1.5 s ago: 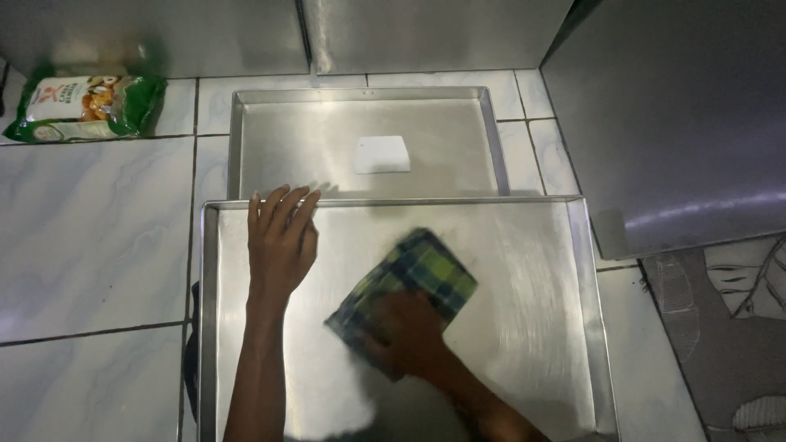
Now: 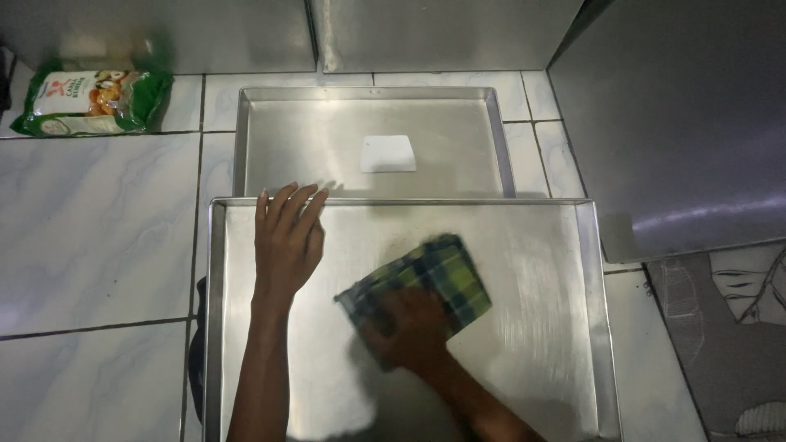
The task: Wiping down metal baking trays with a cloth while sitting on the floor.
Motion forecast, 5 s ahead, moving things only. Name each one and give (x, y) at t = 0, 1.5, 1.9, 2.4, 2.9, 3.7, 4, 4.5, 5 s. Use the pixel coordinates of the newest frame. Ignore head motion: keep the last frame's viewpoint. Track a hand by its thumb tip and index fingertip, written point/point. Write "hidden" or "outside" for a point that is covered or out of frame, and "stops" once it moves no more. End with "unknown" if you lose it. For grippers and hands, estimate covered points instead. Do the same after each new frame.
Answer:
green and blue plaid cloth: (415, 298) (449, 280) (379, 324) (350, 374) (367, 333) (534, 259) (529, 258) (535, 263) (530, 265)
left hand: (309, 218)/(325, 194) (313, 218)/(327, 195) (310, 219)/(325, 194) (310, 219)/(325, 194) (306, 222)/(322, 197) (309, 227)/(321, 201) (440, 299)/(450, 295) outside outside
right hand: (361, 318)/(378, 296) (389, 303)/(412, 283) (341, 391)/(348, 355) (314, 441)/(320, 420) (334, 395)/(344, 370) (491, 249)/(509, 257) (482, 249)/(505, 249) (487, 256)/(511, 243) (485, 302)/(497, 255)

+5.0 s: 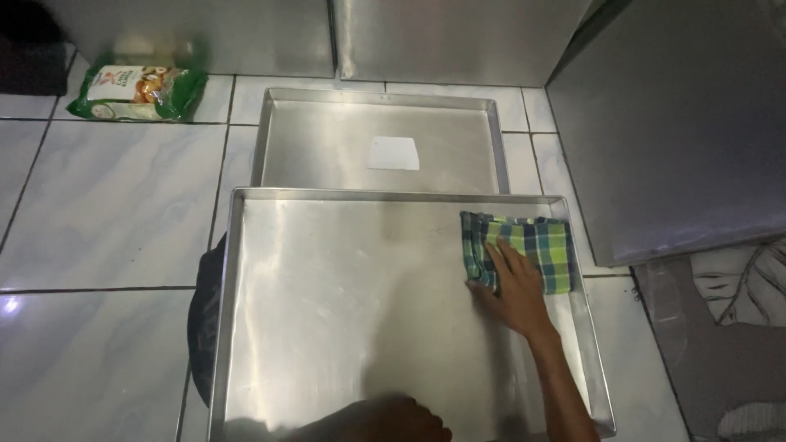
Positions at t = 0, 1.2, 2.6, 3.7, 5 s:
green and blue plaid cloth: (516, 253) (502, 222) (466, 148) (499, 89) (439, 265)
large metal baking tray: (405, 312) (408, 274) (406, 207) (386, 251) (400, 287)
left hand: (431, 441)/(434, 426) (448, 398)/(452, 390) (441, 229)/(425, 173) (479, 119)/(427, 119) (424, 176)/(411, 175)
right hand: (473, 286)/(487, 243) (477, 230)/(474, 213) (509, 159)/(517, 174) (516, 103)/(520, 110) (367, 325)/(396, 278)

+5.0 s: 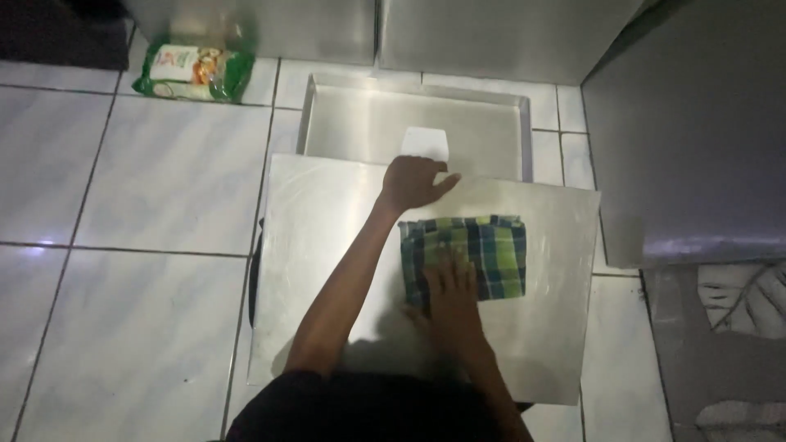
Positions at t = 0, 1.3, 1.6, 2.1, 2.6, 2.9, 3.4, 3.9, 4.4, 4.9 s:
green and blue plaid cloth: (464, 260) (453, 278) (456, 274) (437, 250) (472, 211) (508, 226) (517, 248) (439, 271) (437, 276) (436, 251)
large metal baking tray: (426, 275) (407, 299) (412, 300) (405, 291) (412, 285) (418, 296) (417, 295) (417, 290) (416, 297) (414, 272)
left hand: (457, 178)/(444, 173) (445, 206)/(427, 197) (449, 198)/(430, 194) (427, 171)/(419, 194) (336, 158)/(337, 155) (302, 173)/(303, 181) (304, 170)/(303, 174) (311, 192)/(302, 167) (306, 224)/(264, 212) (292, 203)/(264, 205)
right hand: (398, 307)/(424, 268) (405, 293)/(463, 253) (409, 280)/(457, 244) (391, 248)/(426, 211) (438, 200)/(468, 177) (483, 214)/(510, 198) (495, 258)/(514, 234) (414, 300)/(418, 261) (527, 270)/(561, 253) (544, 244)/(571, 236)

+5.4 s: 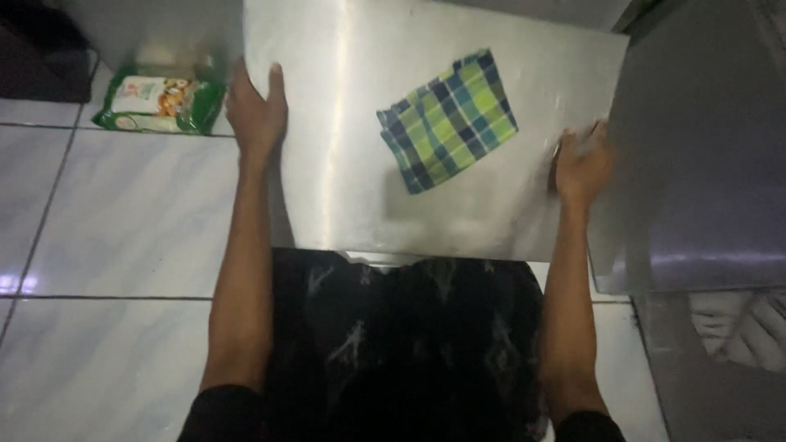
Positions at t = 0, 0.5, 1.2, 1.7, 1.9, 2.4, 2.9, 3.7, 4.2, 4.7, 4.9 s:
green and blue plaid cloth: (448, 122) (416, 166) stops
large metal baking tray: (432, 133) (402, 179) (403, 191) (405, 181) stops
left hand: (275, 67)/(241, 57) (284, 139)/(265, 134) (293, 167)/(278, 161) (341, 215)/(319, 196) (373, 191)/(354, 174) (362, 196)/(362, 183) (369, 199)/(373, 184) (362, 198)/(363, 184) (360, 197)/(361, 183) (357, 186)/(357, 172) (355, 186)/(355, 172)
right hand: (572, 131)/(606, 123) (513, 165)/(539, 156) (499, 193)/(515, 181) (430, 234)/(443, 213) (431, 232)/(444, 211) (426, 233)/(439, 212) (430, 236)/(441, 211) (433, 236)/(439, 219) (435, 238)/(440, 222) (400, 185)/(431, 156) (389, 183)/(412, 151)

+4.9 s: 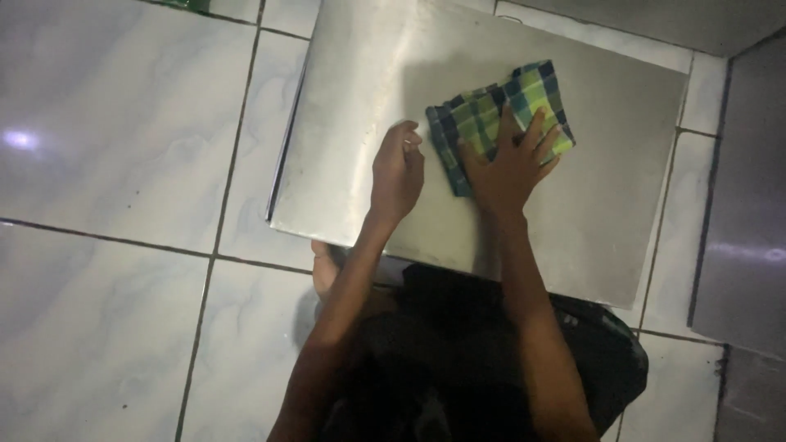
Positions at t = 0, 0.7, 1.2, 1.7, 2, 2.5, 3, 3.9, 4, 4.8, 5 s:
green and blue plaid cloth: (500, 128) (499, 127) (466, 171) (457, 172) (457, 171) (460, 147) (457, 152) (459, 140) stops
left hand: (411, 145)/(415, 124) (413, 147)/(420, 124) (435, 150)/(443, 142) (494, 217)/(503, 159) (500, 197)/(507, 146) (500, 167)/(510, 120) (495, 173)/(505, 124) (499, 157)/(506, 124) (498, 155)/(504, 127) (376, 95)/(348, 57) (370, 89)/(307, 59)
right hand: (460, 147)/(509, 106) (470, 170)/(478, 148) (454, 224)/(446, 205) (504, 217)/(497, 207) (502, 219)/(503, 199) (488, 224)/(506, 193) (469, 234)/(493, 201) (449, 261)/(470, 217) (455, 264)/(471, 219) (587, 205)/(625, 187) (626, 197)/(661, 200)

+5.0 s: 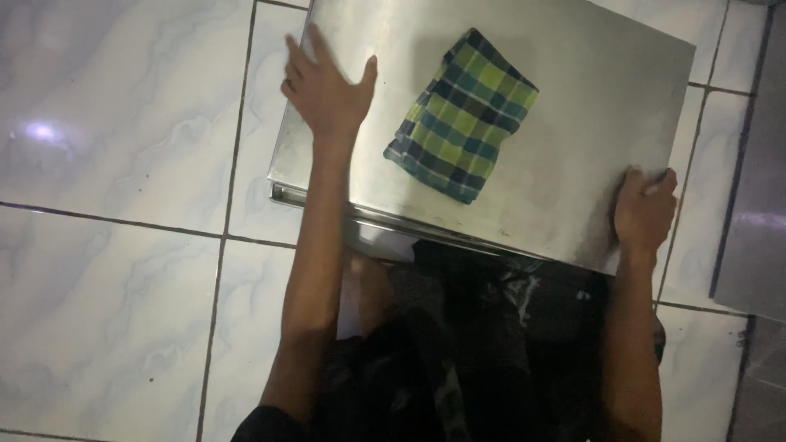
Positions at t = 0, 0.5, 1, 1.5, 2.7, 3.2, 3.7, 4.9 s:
green and blue plaid cloth: (463, 117) (451, 144) (438, 161) (454, 150) (432, 146) (439, 146) (441, 146) (455, 149)
large metal baking tray: (480, 114) (481, 130) (465, 145) (484, 131) (464, 129) (463, 125) (466, 126) (474, 131)
left hand: (372, 58)/(308, 26) (345, 87)/(298, 65) (328, 100)/(284, 77) (335, 90)/(293, 67) (296, 104)/(267, 80) (301, 100)/(270, 72) (311, 96)/(272, 81) (321, 91)/(282, 116)
right hand: (638, 168)/(674, 172) (640, 191)/(674, 192) (615, 214)/(643, 209) (645, 203)/(654, 199) (623, 207)/(647, 191) (616, 205)/(641, 193) (620, 209)/(646, 198) (635, 206)/(654, 190)

